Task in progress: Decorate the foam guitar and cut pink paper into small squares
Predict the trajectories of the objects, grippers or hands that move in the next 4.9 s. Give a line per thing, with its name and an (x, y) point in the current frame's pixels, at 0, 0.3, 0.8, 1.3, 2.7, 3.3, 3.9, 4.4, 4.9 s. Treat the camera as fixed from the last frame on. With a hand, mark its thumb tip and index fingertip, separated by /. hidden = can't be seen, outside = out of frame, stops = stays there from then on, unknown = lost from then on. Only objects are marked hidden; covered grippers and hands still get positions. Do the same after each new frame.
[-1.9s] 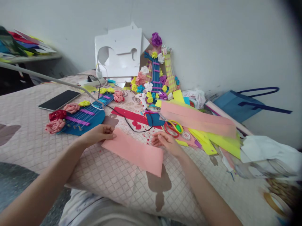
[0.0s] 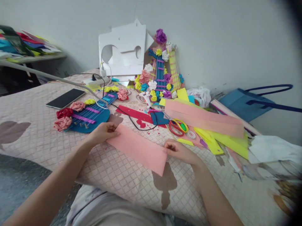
pink paper strip: (138, 149) (143, 142) (141, 142) (142, 143) stops
left hand: (121, 135)/(120, 132) (125, 131)/(123, 127) (123, 132)/(122, 125) (124, 135)/(124, 126) (122, 135)/(121, 126) (122, 136)/(121, 126) (120, 136)/(123, 124) (119, 137)/(121, 126) (120, 136)/(121, 126)
right hand: (163, 150)/(168, 153) (167, 142)/(171, 143) (164, 148)/(164, 134) (166, 149)/(165, 136) (171, 141)/(170, 133) (156, 168)/(152, 151) (156, 168)/(152, 151) unknown

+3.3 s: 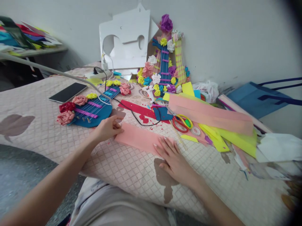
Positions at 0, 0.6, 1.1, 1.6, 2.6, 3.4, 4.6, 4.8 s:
pink paper strip: (143, 139) (143, 139) (142, 140) (144, 140) (144, 139) (145, 139) (148, 140) (150, 139)
thin wooden stick: (180, 137) (180, 137) (180, 137) (180, 137) (180, 137) (183, 136) (178, 132) (181, 131)
left hand: (124, 130)/(124, 120) (122, 131)/(126, 119) (122, 131)/(124, 121) (123, 131)/(123, 121) (123, 131)/(123, 122) (159, 149)/(165, 151) (173, 135)/(169, 133) (175, 126)/(169, 128)

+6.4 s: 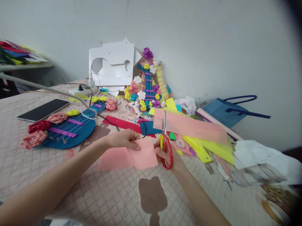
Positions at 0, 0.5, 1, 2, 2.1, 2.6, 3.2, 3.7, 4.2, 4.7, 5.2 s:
pink paper strip: (129, 156) (130, 156) (129, 158) (119, 137) (119, 137) (120, 140) (121, 142) (126, 147) (122, 147) (119, 147) (118, 147)
red and yellow scissors: (165, 141) (168, 143) (167, 145) (152, 165) (153, 164) (153, 162) (155, 161) (156, 161) (155, 163) (155, 164) (155, 166)
left hand: (141, 150)/(136, 148) (139, 153)/(142, 149) (138, 152)/(141, 150) (127, 124)/(126, 123) (127, 126)/(127, 124) (128, 129)/(129, 129) (127, 131)/(129, 128) (126, 138)/(131, 134) (125, 140)/(128, 137) (121, 140)/(125, 137) (119, 140)/(124, 137)
right hand: (155, 148)/(158, 146) (155, 149)/(159, 146) (153, 150)/(157, 148) (162, 160)/(136, 182) (164, 159)/(137, 181) (146, 173)/(135, 168) (164, 156)/(141, 178) (165, 155)/(148, 179) (164, 156)/(144, 179) (162, 159)/(149, 183) (161, 160)/(150, 182)

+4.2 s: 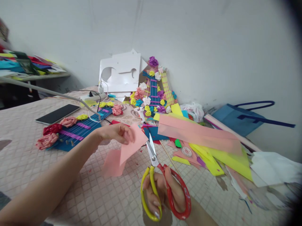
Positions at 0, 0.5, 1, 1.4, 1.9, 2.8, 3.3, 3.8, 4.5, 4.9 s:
pink paper strip: (125, 153) (122, 153) (121, 152) (122, 153) (123, 154) (125, 157) (124, 157) (126, 160) stops
left hand: (128, 145)/(132, 143) (124, 145)/(129, 143) (122, 145)/(127, 143) (122, 147)/(128, 144) (123, 149)/(130, 147) (126, 152)/(132, 150) (126, 151)/(131, 149) (128, 156)/(134, 154) (129, 157)/(135, 156) (129, 159)/(135, 159)
right hand: (168, 165)/(146, 190) (166, 168)/(152, 194) (165, 169)/(153, 193) (167, 169)/(150, 194) (166, 168)/(152, 194) (167, 167)/(150, 194) (166, 167)/(154, 193) (167, 166)/(150, 195) (166, 167)/(150, 194) (166, 167)/(152, 193)

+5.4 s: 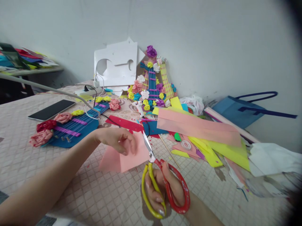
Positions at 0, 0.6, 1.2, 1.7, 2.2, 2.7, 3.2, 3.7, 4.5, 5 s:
pink paper strip: (125, 159) (125, 160) (130, 151) (131, 150) (146, 148) (154, 155) (153, 158) (154, 157) (159, 147) (152, 158)
pink paper strip: hidden hidden hidden hidden hidden hidden hidden (149, 167) (134, 178) (134, 178)
red and yellow scissors: (156, 167) (156, 166) (168, 145) (162, 139) (163, 135) stops
left hand: (126, 158)/(134, 156) (127, 160)/(134, 157) (136, 142)/(140, 140) (141, 142)/(146, 115) unknown
right hand: (165, 161)/(149, 186) (166, 161)/(152, 185) (165, 147)/(169, 145) (164, 139)/(161, 137) (172, 138)/(173, 143) (178, 142)/(179, 143) (180, 144)/(182, 145) (184, 146)/(184, 148) (181, 149)/(181, 153) (158, 152)/(157, 149)

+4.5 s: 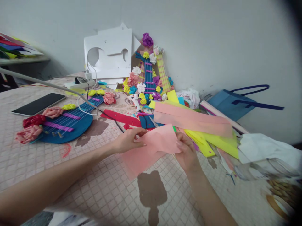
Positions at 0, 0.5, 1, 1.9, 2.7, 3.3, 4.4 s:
pink paper strip: (156, 140) (148, 151) (145, 151) (146, 155) (145, 156) (142, 166) (148, 151)
left hand: (146, 144)/(146, 138) (148, 140)/(141, 142) (146, 135)/(144, 136) (148, 142)/(147, 142) (149, 143)/(146, 144) (154, 149)/(154, 149) (149, 148)/(141, 152)
right hand: (177, 141)/(177, 145) (155, 145)/(153, 142) (159, 142)/(158, 139) (162, 144)/(160, 138) (160, 142)/(156, 144) (153, 146)/(155, 152) (160, 140)/(158, 144)

